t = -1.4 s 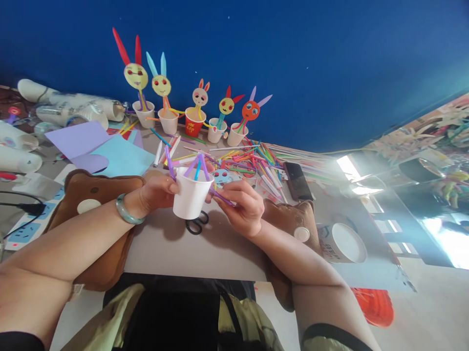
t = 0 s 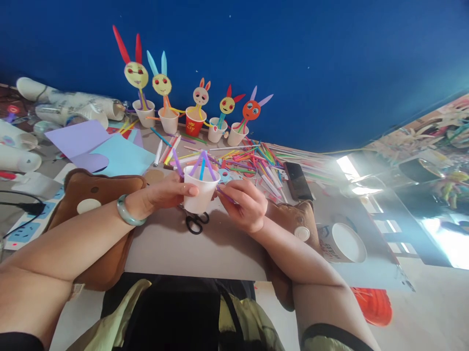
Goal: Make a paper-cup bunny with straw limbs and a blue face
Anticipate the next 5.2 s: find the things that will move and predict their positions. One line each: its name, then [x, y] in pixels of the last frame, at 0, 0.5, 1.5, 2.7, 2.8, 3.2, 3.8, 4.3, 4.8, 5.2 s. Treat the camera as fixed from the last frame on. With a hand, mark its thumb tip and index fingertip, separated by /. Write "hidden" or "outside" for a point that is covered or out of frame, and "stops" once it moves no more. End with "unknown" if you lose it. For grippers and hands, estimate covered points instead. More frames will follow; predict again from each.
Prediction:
white paper cup with purple and blue straws: [199, 191] [200, 190] [205, 182] [204, 184] [203, 183] [200, 184] [206, 193] [206, 197] [207, 200] [202, 203]
left hand: [203, 192]/[220, 177] [204, 187]/[214, 183] [208, 196]/[214, 167] [209, 195]/[212, 179] [210, 196]/[212, 181] [205, 169]/[205, 170] [214, 186]/[209, 187] [214, 189]/[211, 187] [214, 190]/[213, 190] [215, 186]/[213, 188]
right hand: [221, 194]/[217, 191] [221, 188]/[220, 188] [216, 177]/[220, 184] [217, 178]/[221, 185] [215, 178]/[221, 186] [217, 179]/[219, 189] [212, 184]/[212, 180] [216, 183]/[215, 184] [218, 188]/[216, 191] [217, 181]/[218, 186]

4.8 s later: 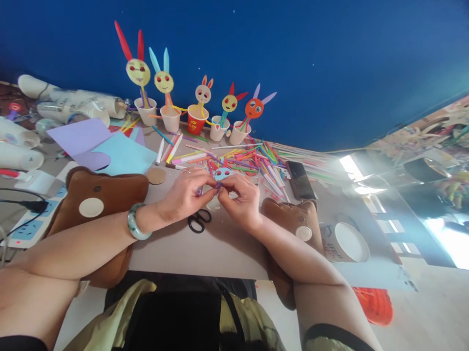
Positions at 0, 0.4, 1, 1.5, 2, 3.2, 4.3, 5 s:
white paper cup with purple and blue straws: [210, 199] [205, 202] [207, 194] [206, 199] [206, 197] [205, 197] [207, 195] [205, 176]
left hand: [217, 189]/[216, 189] [217, 185]/[216, 187] [211, 185]/[211, 185] [208, 182]/[205, 189] [211, 181]/[210, 184] [213, 170]/[212, 173] [217, 203]/[221, 173] [211, 181]/[215, 163]
right hand: [221, 187]/[219, 190] [220, 180]/[221, 184] [217, 183]/[216, 189] [216, 186]/[216, 191] [217, 182]/[216, 185] [217, 178]/[219, 180] [223, 174]/[229, 170] [228, 166]/[230, 156]

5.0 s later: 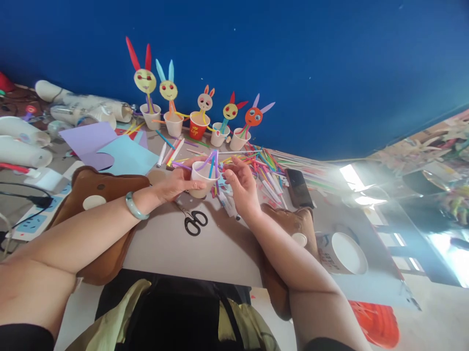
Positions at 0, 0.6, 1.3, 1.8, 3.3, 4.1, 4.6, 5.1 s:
white paper cup with purple and blue straws: [202, 179] [201, 173] [198, 181] [205, 185] [205, 189] [204, 189] [213, 175] [205, 180]
left hand: [208, 184]/[213, 168] [205, 181]/[208, 159] [202, 174]/[205, 172] [207, 183]/[211, 180] [197, 182]/[201, 184] [199, 183]/[207, 180] [208, 197]/[213, 165] [208, 191]/[212, 179]
right hand: [225, 171]/[228, 162] [211, 179]/[209, 174] [212, 183]/[208, 182] [201, 193]/[207, 169] [206, 197]/[206, 172] [206, 196]/[205, 173] [207, 185]/[221, 164] [216, 179]/[217, 166]

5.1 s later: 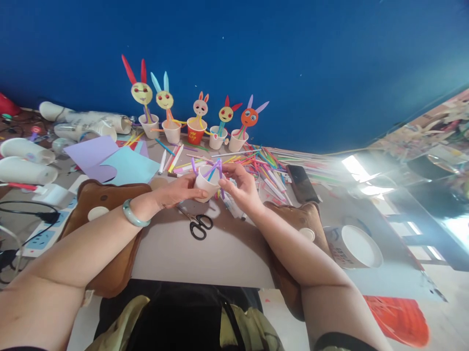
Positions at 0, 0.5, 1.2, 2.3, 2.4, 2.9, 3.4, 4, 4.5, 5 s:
white paper cup with purple and blue straws: [207, 183] [208, 194] [211, 191] [214, 183] [215, 184] [215, 182] [207, 189] [203, 195] [210, 180] [196, 177]
left hand: [210, 194]/[214, 182] [212, 207]/[219, 194] [217, 202]/[220, 190] [206, 170]/[200, 174] [204, 168]/[199, 173] [200, 166]/[195, 171] [201, 174]/[198, 164] [203, 179]/[200, 180] [205, 180]/[205, 161] [202, 178]/[202, 156]
right hand: [217, 181]/[218, 169] [214, 183]/[218, 179] [214, 182]/[217, 174] [213, 187]/[217, 167] [213, 187]/[217, 167] [214, 186]/[218, 164] [208, 195]/[212, 166] [202, 202]/[206, 170] [209, 188]/[221, 162] [209, 186]/[213, 172]

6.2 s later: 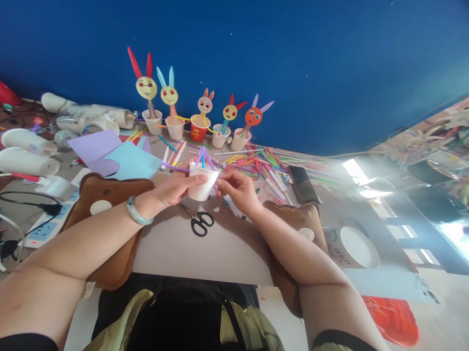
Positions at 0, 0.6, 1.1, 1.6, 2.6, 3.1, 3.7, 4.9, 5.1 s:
white paper cup with purple and blue straws: [201, 182] [200, 197] [203, 199] [206, 198] [203, 197] [202, 191] [206, 188] [212, 188] [212, 188]
left hand: [209, 177]/[210, 167] [211, 201]/[218, 181] [216, 204]/[217, 184] [218, 201]/[217, 178] [211, 196]/[217, 178] [210, 176]/[207, 175] [213, 183]/[209, 183] [206, 180]/[211, 180] [206, 181]/[211, 181]
right hand: [216, 181]/[219, 183] [223, 172]/[221, 172] [222, 175]/[223, 178] [223, 173]/[225, 177] [211, 182]/[212, 184] [212, 189]/[218, 158] [208, 197]/[209, 174] [213, 197]/[213, 178] [211, 198]/[213, 180]

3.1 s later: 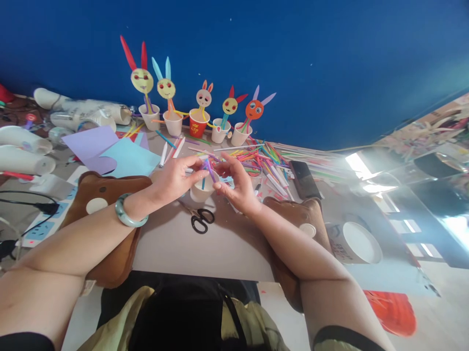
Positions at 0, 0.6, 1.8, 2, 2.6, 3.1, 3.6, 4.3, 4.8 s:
white paper cup with purple and blue straws: [202, 188] [206, 185] [212, 185] [211, 185] [205, 181] [202, 181] [199, 183] [202, 190] [196, 189]
left hand: [209, 173]/[206, 172] [212, 179]/[209, 180] [205, 177]/[210, 177] [206, 177]/[211, 177] [202, 175]/[210, 175] [206, 171]/[206, 174] [204, 171]/[199, 181] [205, 175]/[202, 182] [201, 175]/[193, 184]
right hand: [212, 185]/[217, 154] [208, 194]/[209, 170] [213, 194]/[213, 175] [211, 195]/[213, 176] [208, 195]/[213, 173] [206, 193]/[219, 187] [203, 198]/[212, 184] [200, 201]/[203, 174] [206, 189]/[212, 191]

